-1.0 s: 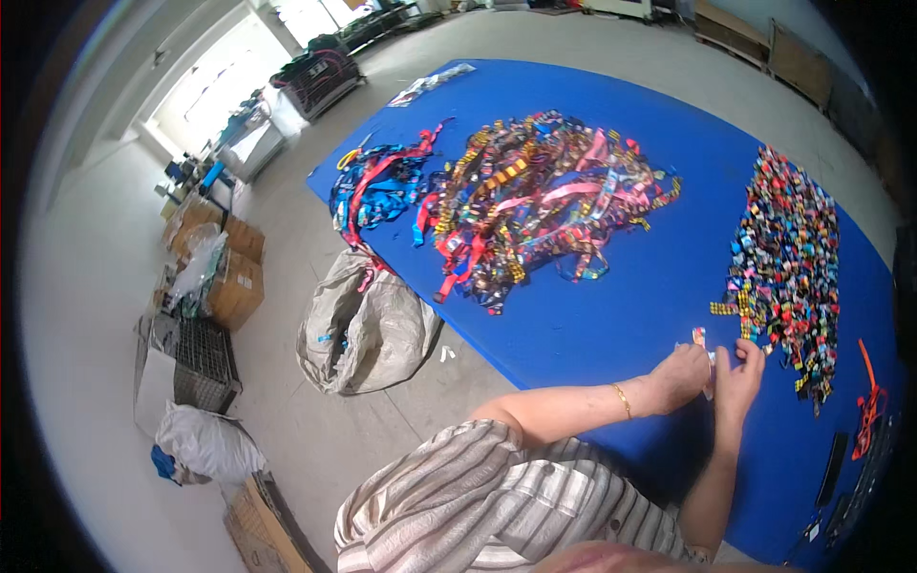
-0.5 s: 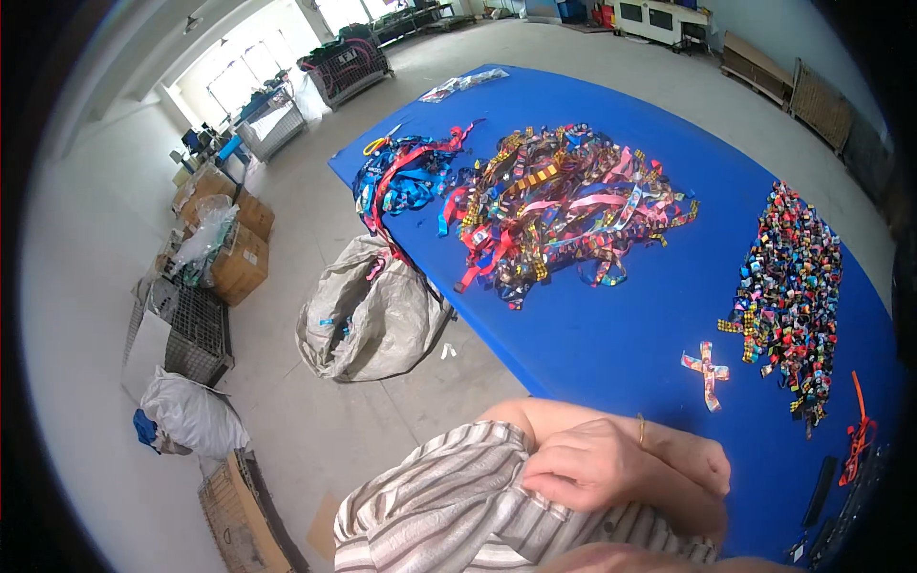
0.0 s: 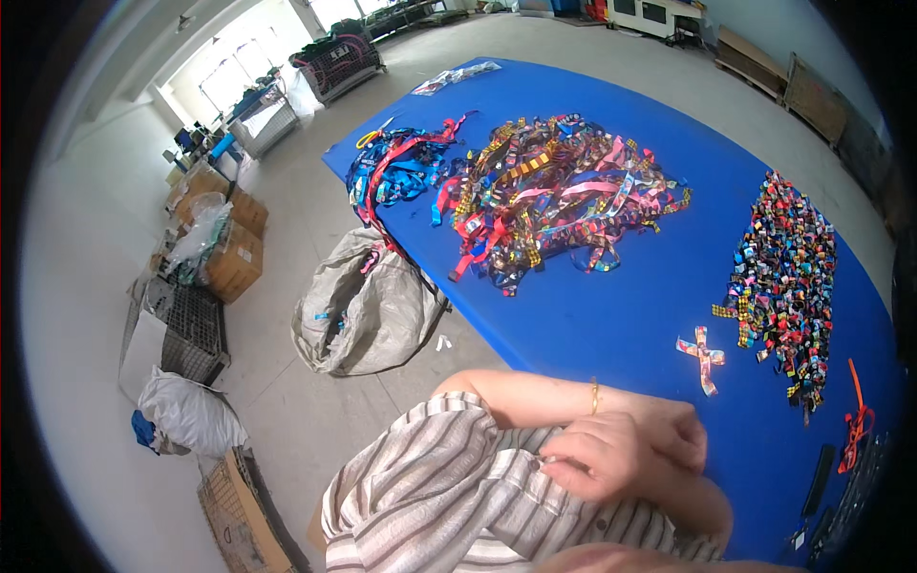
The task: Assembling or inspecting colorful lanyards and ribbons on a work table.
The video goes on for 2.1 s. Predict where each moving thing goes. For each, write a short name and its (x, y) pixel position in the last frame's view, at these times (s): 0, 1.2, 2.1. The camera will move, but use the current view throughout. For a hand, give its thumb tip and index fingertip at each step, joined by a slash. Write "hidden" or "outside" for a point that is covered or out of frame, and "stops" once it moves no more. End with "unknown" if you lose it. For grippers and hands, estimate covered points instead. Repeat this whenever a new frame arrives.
left hand: (697, 462)/(685, 472) (703, 470)/(694, 479) (713, 480)/(696, 483)
right hand: (546, 466)/(552, 453) (488, 451)/(498, 431) (491, 439)/(507, 418)

